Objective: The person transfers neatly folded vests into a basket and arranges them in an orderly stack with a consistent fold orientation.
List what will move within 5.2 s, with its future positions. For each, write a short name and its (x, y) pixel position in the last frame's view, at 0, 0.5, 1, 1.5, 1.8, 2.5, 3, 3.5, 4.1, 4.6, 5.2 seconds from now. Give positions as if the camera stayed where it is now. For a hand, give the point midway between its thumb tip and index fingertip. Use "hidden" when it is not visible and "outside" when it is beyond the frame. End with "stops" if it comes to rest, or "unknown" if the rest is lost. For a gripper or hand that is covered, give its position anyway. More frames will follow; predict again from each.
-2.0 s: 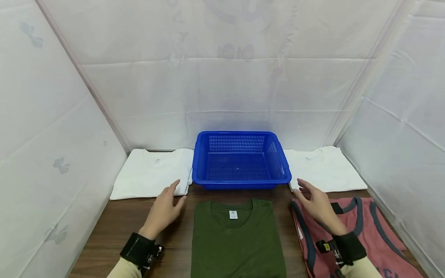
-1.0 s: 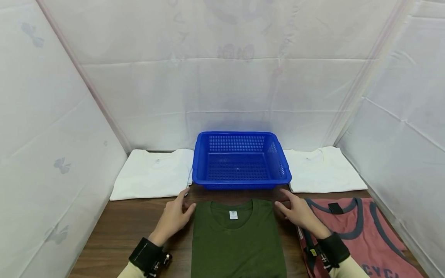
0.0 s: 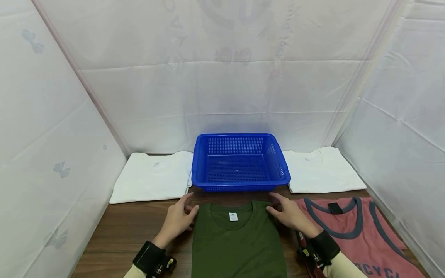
folded olive green shirt: (237, 246) (237, 246) (237, 245) (238, 246) (237, 246) (237, 244) (238, 243) (241, 240) (240, 233) (237, 220) (237, 193)
left hand: (190, 201) (191, 203) (195, 212) (195, 215) (195, 215) (192, 210) (194, 216) (201, 223) (198, 219) (194, 209) (192, 183)
right hand: (263, 202) (259, 206) (260, 210) (261, 215) (260, 215) (260, 211) (260, 208) (262, 202) (266, 197) (269, 188) (275, 163)

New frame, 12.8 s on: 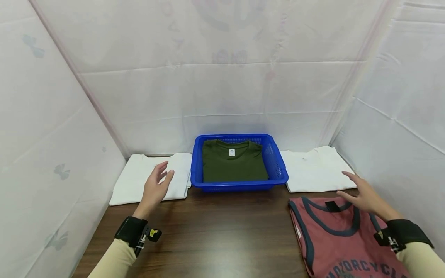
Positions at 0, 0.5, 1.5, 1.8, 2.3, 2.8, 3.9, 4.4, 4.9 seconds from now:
folded red vest with dark trim: (347, 242) (347, 242) (347, 242) (347, 242) (347, 240) (336, 239) (322, 236) (309, 236) (293, 236)
left hand: (164, 166) (162, 172) (162, 176) (162, 177) (164, 178) (166, 181) (176, 188) (177, 190) (180, 193)
right hand: (336, 183) (344, 197) (346, 208) (346, 206) (344, 207) (334, 209) (319, 207) (307, 208) (292, 208)

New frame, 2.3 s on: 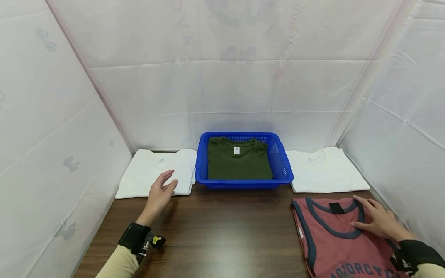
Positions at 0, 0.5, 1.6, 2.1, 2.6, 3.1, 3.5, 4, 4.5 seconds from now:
folded red vest with dark trim: (352, 243) (341, 242) (326, 238) (312, 237) (297, 237) (283, 236) (275, 236) (265, 236) (256, 238)
left hand: (169, 175) (171, 177) (180, 184) (181, 187) (184, 189) (193, 196) (204, 199) stops
right hand: (349, 209) (339, 211) (324, 209) (311, 209) (296, 208) (285, 207) (278, 207) (269, 207) (261, 208)

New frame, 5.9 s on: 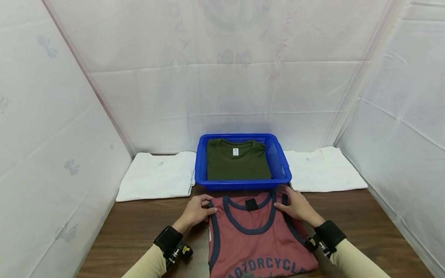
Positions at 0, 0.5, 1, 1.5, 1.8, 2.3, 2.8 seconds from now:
left hand: (210, 206) (210, 207) (209, 206) (209, 205) (208, 205) (205, 206) (202, 200)
right hand: (273, 195) (272, 199) (274, 200) (275, 194) (278, 202) (278, 201) (282, 196)

